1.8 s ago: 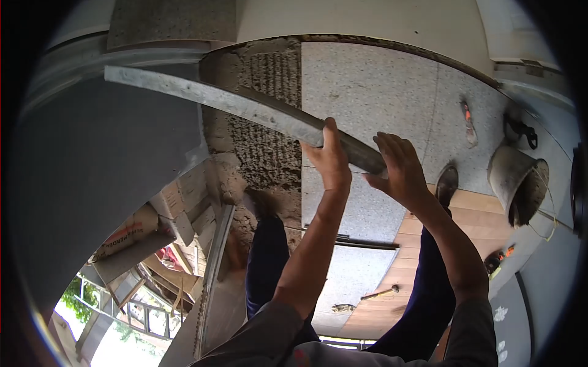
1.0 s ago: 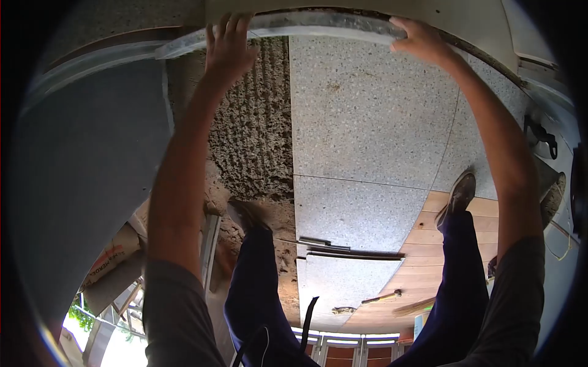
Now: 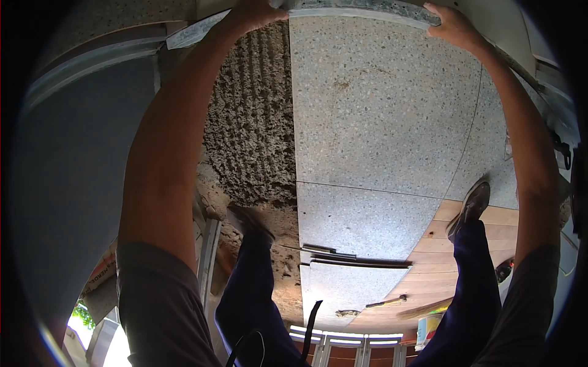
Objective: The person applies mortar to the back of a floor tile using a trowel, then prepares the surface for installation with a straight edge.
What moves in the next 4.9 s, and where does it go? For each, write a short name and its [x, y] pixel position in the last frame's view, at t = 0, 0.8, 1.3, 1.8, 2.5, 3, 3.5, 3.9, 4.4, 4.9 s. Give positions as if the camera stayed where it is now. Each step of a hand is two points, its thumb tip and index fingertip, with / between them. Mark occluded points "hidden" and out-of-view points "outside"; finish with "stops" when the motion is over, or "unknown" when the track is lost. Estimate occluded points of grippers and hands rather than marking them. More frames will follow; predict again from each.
long metal straight edge: [326, 6] [316, 7] [316, 8] [318, 17] [314, 42] [317, 72] [320, 104] [316, 135] [315, 170] [316, 187]
left hand: [285, 13]/outside [289, 17]/[286, 10] [289, 14]/[285, 6] [285, 30]/[279, 24] [284, 53]/[284, 41] [292, 84]/[293, 69] [293, 119]/[294, 104] [293, 147]/[295, 135] [294, 180]/[296, 169] [296, 195]/[299, 186]
right hand: [437, 35]/[432, 10] [426, 25]/outside [426, 29]/[419, 5] [425, 35]/[419, 10] [422, 63]/[419, 37] [422, 85]/[419, 60] [416, 116]/[416, 91] [407, 146]/[409, 122] [397, 177]/[398, 158] [391, 198]/[392, 185]

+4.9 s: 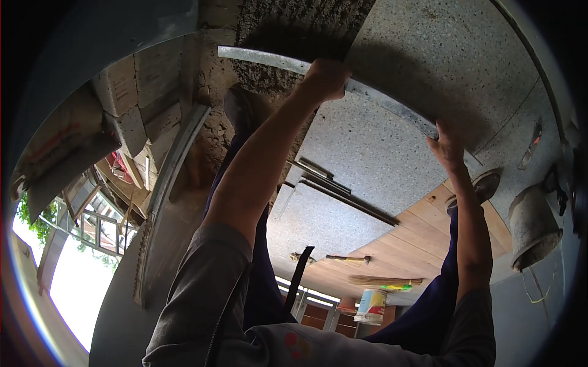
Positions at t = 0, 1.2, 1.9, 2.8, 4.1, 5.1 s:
long metal straight edge: [360, 89] [339, 124] [295, 113] [254, 77] [135, 305] [174, 242]
left hand: [335, 87]/[341, 80] [311, 124]/[316, 119] [258, 112]/[265, 100] [217, 95]/[201, 40] [139, 293]/[140, 289] [175, 234]/[177, 230]
right hand: [430, 136]/[437, 123] [398, 171]/[404, 158] [377, 162]/[375, 152] [302, 121]/[297, 73] unknown

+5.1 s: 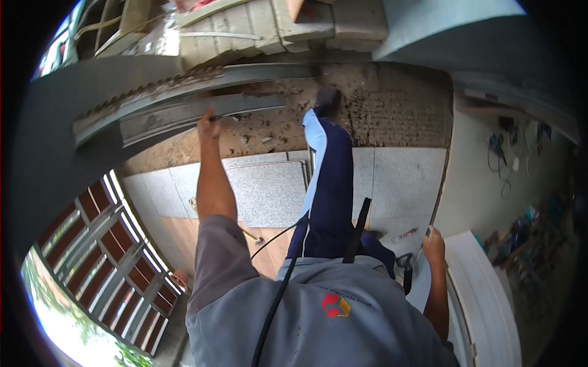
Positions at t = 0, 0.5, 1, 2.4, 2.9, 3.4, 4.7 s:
long metal straight edge: [198, 112] [206, 118] [216, 108] stops
left hand: [209, 108]/[209, 106] [200, 118]/[204, 115] [193, 108]/[194, 111] [375, 290]/[365, 288] [291, 309]/[286, 303] [284, 317]/[283, 311] [292, 337]/[295, 335]
right hand: [427, 237]/[432, 227] [417, 230]/[421, 221] [418, 229]/[422, 221] [480, 362]/[484, 364] [446, 340]/[452, 337] [398, 328]/[400, 324] [353, 320]/[355, 319]

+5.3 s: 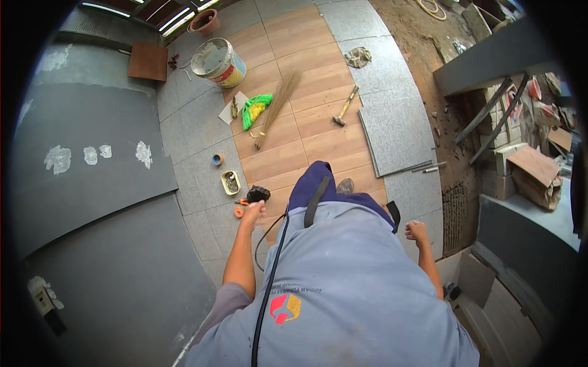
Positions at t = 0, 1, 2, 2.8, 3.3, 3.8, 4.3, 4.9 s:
white paint bucket: [219, 63] [219, 63] [219, 63] [215, 65] [216, 68] [250, 129] [317, 151] [322, 152]
left hand: [263, 201]/[264, 205] [210, 81]/[213, 88] [278, 109]/[290, 114] [335, 36]/[348, 36] [348, 55]/[355, 53] [356, 56]/[359, 54] [363, 46]/[365, 43] [354, 57]/[357, 55]
right hand: [408, 224]/[406, 225] [367, 81]/[365, 86] [231, 21]/[235, 23] [217, 50]/[221, 51] [209, 52]/[212, 53] [239, 105]/[240, 107] [295, 134]/[295, 136] [275, 98]/[274, 98]

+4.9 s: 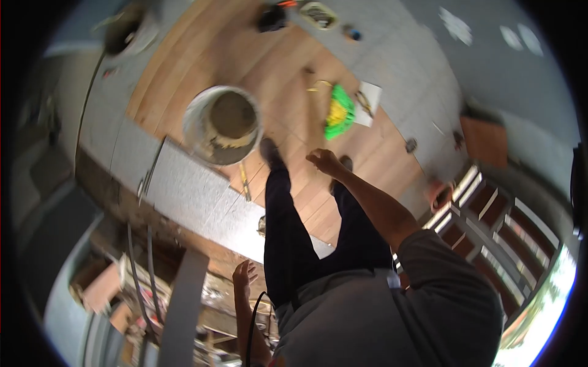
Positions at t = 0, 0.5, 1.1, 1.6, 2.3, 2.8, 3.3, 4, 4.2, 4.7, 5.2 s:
small pink bucket: [440, 195] [440, 195] [440, 195] [440, 195] [441, 196] [441, 195] [450, 197] [467, 217] [463, 207] [456, 173] [455, 172]
left hand: [246, 262]/[249, 261] [277, 286]/[275, 288] [349, 216]/[337, 206] [361, 286]/[352, 286] [384, 276]/[374, 281] [380, 271]/[373, 276] [384, 275]/[375, 278] [339, 275]/[334, 274] [326, 278]/[320, 276] [326, 285]/[320, 283] [279, 264]/[277, 263]
right hand: [307, 156]/[311, 153] [420, 219]/[419, 220] [416, 271]/[413, 273] [441, 229]/[440, 229] [448, 189]/[450, 184] [449, 185]/[450, 180] [451, 208]/[452, 207] [477, 213]/[479, 217] [472, 202]/[475, 208] [461, 173]/[464, 178] [465, 166]/[469, 172]

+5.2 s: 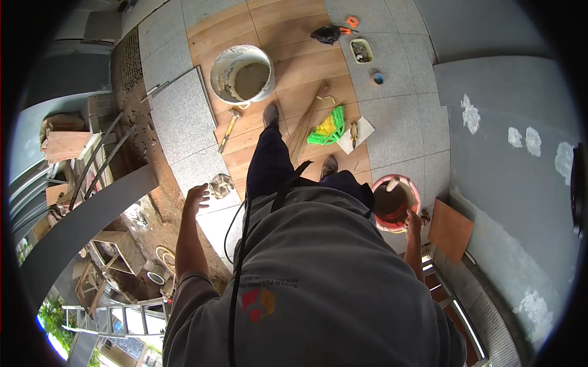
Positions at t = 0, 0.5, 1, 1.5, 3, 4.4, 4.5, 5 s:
small pink bucket: [394, 203] [373, 190] [373, 140] [403, 84] [241, 0] [236, 15] stops
yellow-handled hammer: [229, 129] [229, 129] [229, 129] [229, 129] [229, 129] [229, 129] [228, 132] [251, 161]
left hand: [207, 184]/[206, 187] [158, 121]/[158, 126] [163, 104]/[162, 111] [202, 145]/[205, 154] [253, 76]/[267, 82] [231, 124]/[238, 125] [231, 124]/[238, 124] [249, 153]/[256, 154]
right hand: [409, 209]/[410, 216] [400, 201]/[401, 211] [400, 145]/[405, 155] [409, 75]/[417, 78] outside [191, 67]/[192, 65] [189, 72]/[190, 70] [189, 76]/[190, 72]

